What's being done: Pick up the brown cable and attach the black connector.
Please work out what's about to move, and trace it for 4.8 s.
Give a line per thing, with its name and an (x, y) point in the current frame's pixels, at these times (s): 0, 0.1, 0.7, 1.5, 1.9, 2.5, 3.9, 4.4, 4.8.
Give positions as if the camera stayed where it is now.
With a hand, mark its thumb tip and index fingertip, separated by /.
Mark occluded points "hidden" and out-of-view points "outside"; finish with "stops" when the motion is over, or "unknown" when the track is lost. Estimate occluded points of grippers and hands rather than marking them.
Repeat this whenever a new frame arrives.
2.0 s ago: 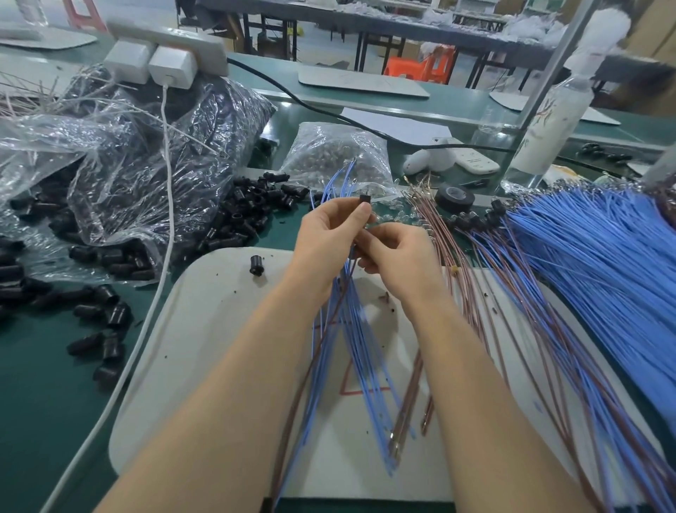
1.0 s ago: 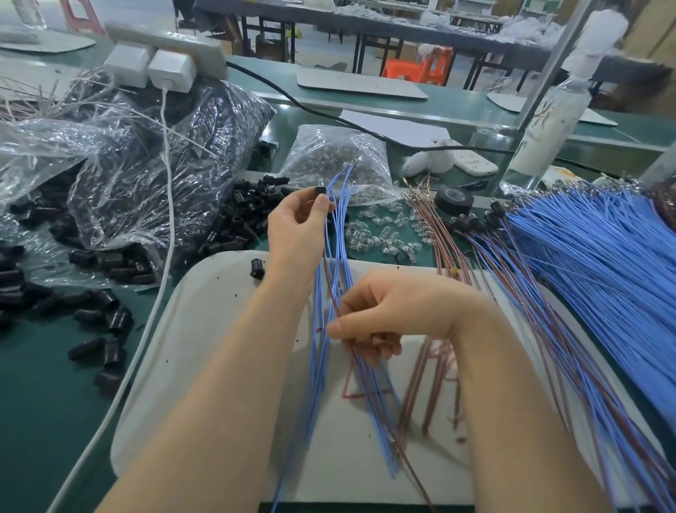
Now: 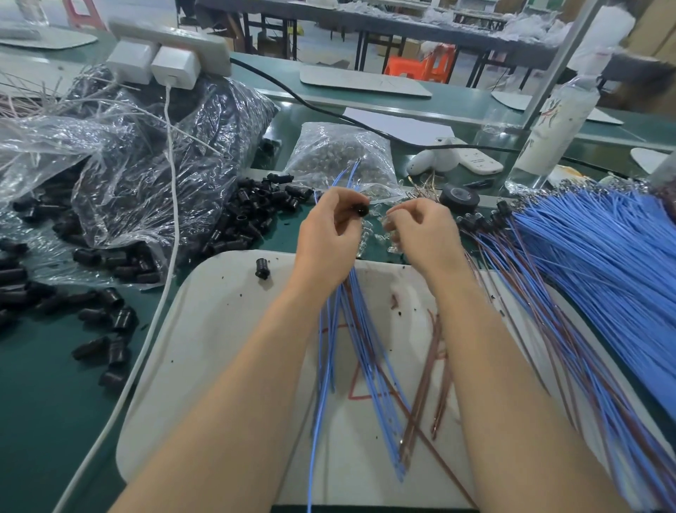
black connector socket: (361, 209) (363, 209) (374, 218) (339, 189) (364, 207) (360, 227) (370, 221) (387, 237) (387, 240)
brown cable: (389, 386) (391, 390) (390, 394) (377, 386) (383, 392) (370, 393) (376, 398) (343, 412) (339, 419)
blue cable: (323, 386) (323, 386) (320, 390) (315, 392) (311, 391) (304, 401) (300, 415) (296, 394) (296, 393)
small clear bulb: (387, 217) (387, 219) (388, 222) (385, 220) (384, 218) (388, 225) (384, 219) (397, 235) (396, 237)
left hand: (349, 221)/(366, 203) (354, 219)/(369, 204) (366, 226)/(380, 214) (336, 197)/(343, 183) (359, 216)/(368, 204) (360, 222)/(361, 222) (355, 223)/(360, 223) (384, 243)/(391, 235) (384, 244)/(390, 238)
right hand: (395, 214)/(384, 215) (402, 216)/(392, 213) (397, 222)/(391, 216) (362, 244)/(358, 237) (389, 222)/(390, 216) (371, 209)/(377, 219) (391, 212)/(381, 206) (402, 234)/(398, 228) (399, 239)/(393, 233)

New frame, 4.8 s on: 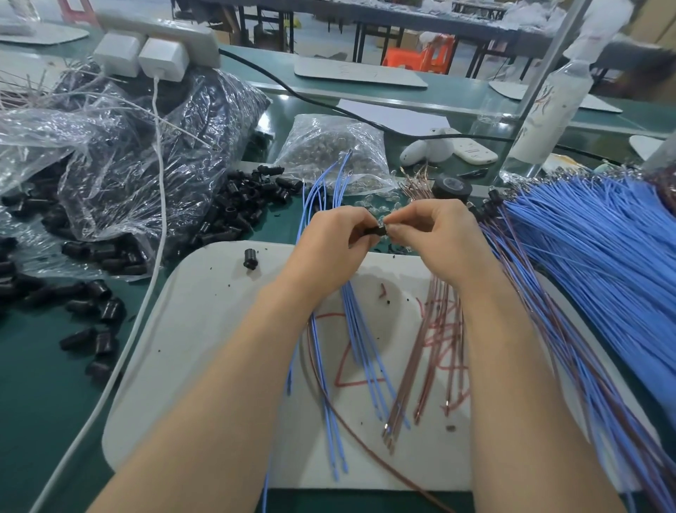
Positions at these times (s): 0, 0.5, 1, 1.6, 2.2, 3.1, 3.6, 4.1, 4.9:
black connector socket: (376, 230) (373, 228) (375, 229) (374, 223) (377, 218) (381, 237) (362, 211) (342, 186) (353, 203)
brown cable: (330, 407) (323, 406) (305, 403) (295, 389) (291, 383) (286, 404) (277, 398) (322, 391) (340, 371)
blue cable: (286, 382) (285, 381) hidden hidden hidden (282, 372) (274, 367) (286, 366) (290, 368)
small clear bulb: (386, 226) (384, 225) hidden hidden hidden hidden (424, 213) hidden hidden
left hand: (374, 234)/(380, 228) (373, 230)/(374, 224) (381, 233)/(376, 232) (381, 228)/(373, 237) (379, 223)/(376, 233) (385, 243)/(383, 253) (385, 237)/(377, 251) (346, 192)/(347, 182) (351, 214)/(358, 201)
right hand: (388, 228)/(382, 222) (388, 218)/(385, 220) (378, 216)/(377, 230) (377, 207)/(375, 227) (380, 201)/(378, 228) (380, 225)/(387, 243) (423, 199)/(422, 212) (396, 230)/(381, 228) (383, 212)/(387, 207)

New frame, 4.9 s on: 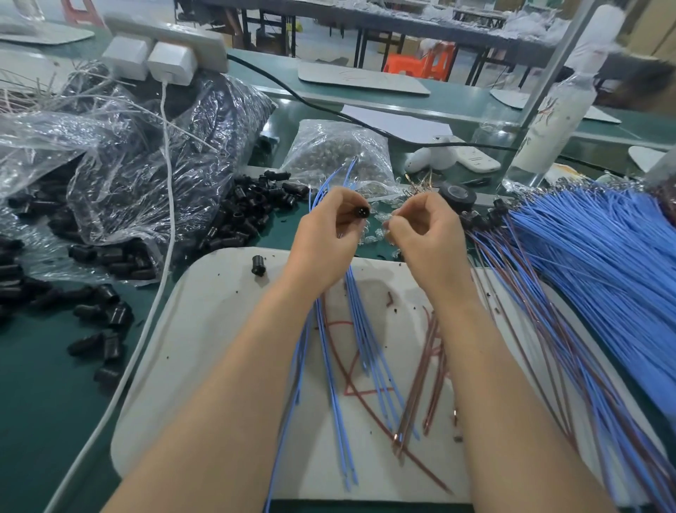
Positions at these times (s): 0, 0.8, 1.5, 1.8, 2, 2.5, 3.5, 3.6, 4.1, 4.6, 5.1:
black connector socket: (361, 212) (368, 217) (341, 208) (348, 211) (352, 213) (356, 218) (376, 234) (373, 234) (375, 231) (370, 233) (368, 237)
brown cable: (346, 379) (348, 392) (345, 385) (344, 383) (344, 382) (344, 382) (329, 392) (328, 392) (328, 386) (330, 388) (322, 392)
blue cable: (297, 376) (298, 377) (299, 379) (300, 380) (297, 384) (294, 386) (293, 397) (293, 397) (289, 402) (280, 447) (282, 402)
left hand: (359, 222)/(366, 209) (358, 226)/(361, 227) (341, 212)/(343, 209) (345, 216)/(345, 212) (343, 218)/(347, 216) (350, 223)/(355, 221) (372, 237)/(375, 231) (370, 238)/(373, 231) (385, 236)/(379, 234) (373, 235)/(368, 237) (372, 237)/(368, 239)
right hand: (392, 221)/(396, 216) (359, 213)/(365, 212) (394, 233)/(384, 231) (358, 230)/(369, 220) (367, 232)/(365, 218) (378, 209)/(374, 201) (385, 226)/(386, 226) (383, 228)/(382, 227) (381, 224)/(376, 233) (380, 222)/(378, 229) (400, 203)/(398, 212)

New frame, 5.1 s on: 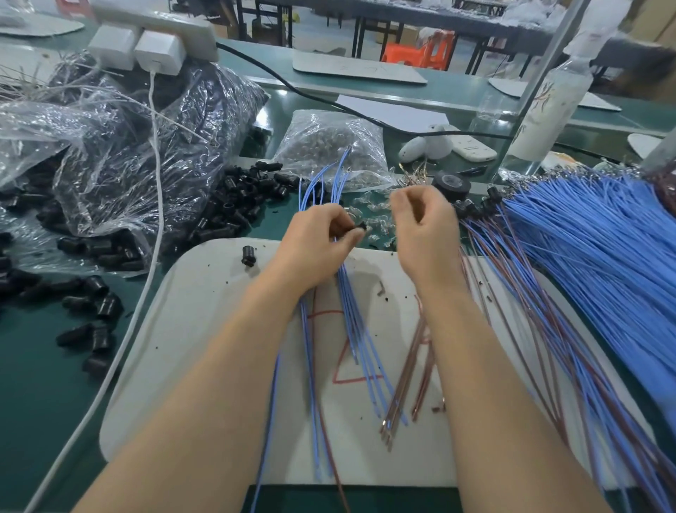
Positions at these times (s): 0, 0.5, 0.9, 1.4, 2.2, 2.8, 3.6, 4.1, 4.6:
black connector socket: (360, 226) (361, 207) (360, 208) (364, 211) (375, 223) (377, 225) stops
brown cable: (315, 381) (322, 374) (321, 370) (318, 371) (313, 384) (321, 372) (322, 373) (328, 375) (327, 378)
blue cable: (275, 391) (281, 373) (281, 375) (278, 403) hidden hidden hidden (289, 336) hidden
small clear bulb: hidden (382, 202) (372, 203) (375, 210) (385, 220) hidden hidden hidden hidden
left hand: (364, 226)/(360, 229) (354, 217)/(365, 204) (353, 217)/(365, 204) (360, 215)/(370, 207) (374, 228)/(379, 219) (374, 231)/(378, 228) (379, 232)/(379, 236) stops
right hand: (391, 191)/(389, 201) (389, 201)/(385, 195) (379, 203)/(371, 193) (383, 204)/(380, 204) (386, 216)/(384, 215) (385, 215)/(383, 219) (380, 216)/(381, 228) (379, 213)/(380, 233) (383, 209)/(385, 235)

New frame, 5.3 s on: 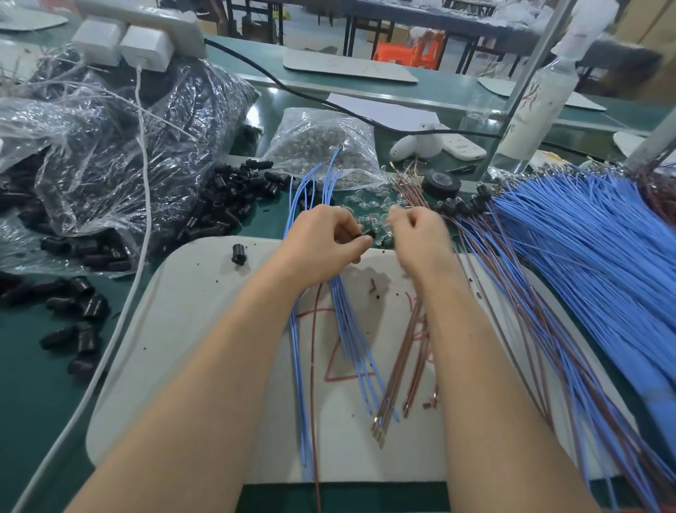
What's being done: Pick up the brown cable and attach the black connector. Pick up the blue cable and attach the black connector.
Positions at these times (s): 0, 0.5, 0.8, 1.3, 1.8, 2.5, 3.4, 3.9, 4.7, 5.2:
black connector socket: (369, 233) (354, 218) (353, 221) (354, 217) (351, 216) (364, 216) (370, 214) (480, 35) hidden hidden
brown cable: (313, 376) (305, 382) (304, 381) (303, 381) (300, 381) (295, 378) (309, 369) (572, 196) hidden hidden
blue cable: hidden (270, 382) (270, 376) (269, 381) (267, 383) hidden (274, 374) (549, 176) hidden hidden
small clear bulb: hidden (376, 219) (367, 218) (377, 211) (360, 216) (374, 215) hidden hidden hidden hidden
left hand: (368, 235)/(361, 244) (350, 226)/(361, 217) (344, 228)/(361, 216) (347, 224)/(362, 213) (348, 222)/(360, 212) (360, 219)/(367, 214) (371, 222)/(373, 221) (496, 45)/(494, 55) (364, 124)/(368, 111) (168, 124)/(171, 111)
right hand: (392, 201)/(388, 226) (386, 215)/(379, 207) (372, 219)/(371, 209) (380, 211)/(376, 200) (368, 212)/(367, 207) (377, 206)/(376, 207) (376, 206)/(374, 209) (585, 191)/(565, 201) (360, 206)/(370, 209) (237, 199)/(228, 171)

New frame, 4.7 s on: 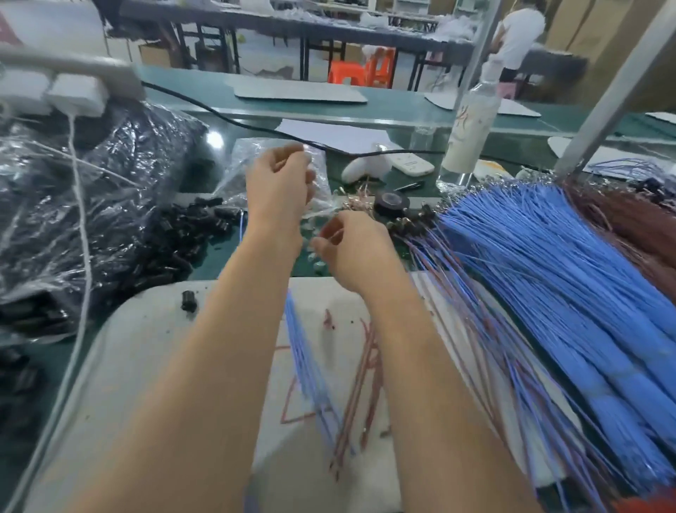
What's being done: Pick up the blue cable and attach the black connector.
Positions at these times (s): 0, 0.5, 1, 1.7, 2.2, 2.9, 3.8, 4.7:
black connector socket: hidden hidden (223, 232) (252, 196) (235, 203) (236, 221) (318, 246) (290, 236)
blue cable: hidden hidden hidden hidden hidden (278, 281) (424, 202) (416, 207)
left hand: (305, 162)/(307, 150) (106, 176)/(107, 164) (111, 169)/(113, 158) (232, 194)/(233, 183) (250, 202)/(253, 209) (239, 215)/(237, 217) (325, 254)/(323, 248) (293, 242)/(293, 234)
right hand: (311, 239)/(322, 239) (190, 240)/(179, 212) (206, 232)/(219, 228) (248, 179)/(246, 199) (272, 269)/(308, 268) (272, 264)/(282, 241) (402, 208)/(397, 210) (386, 215)/(385, 211)

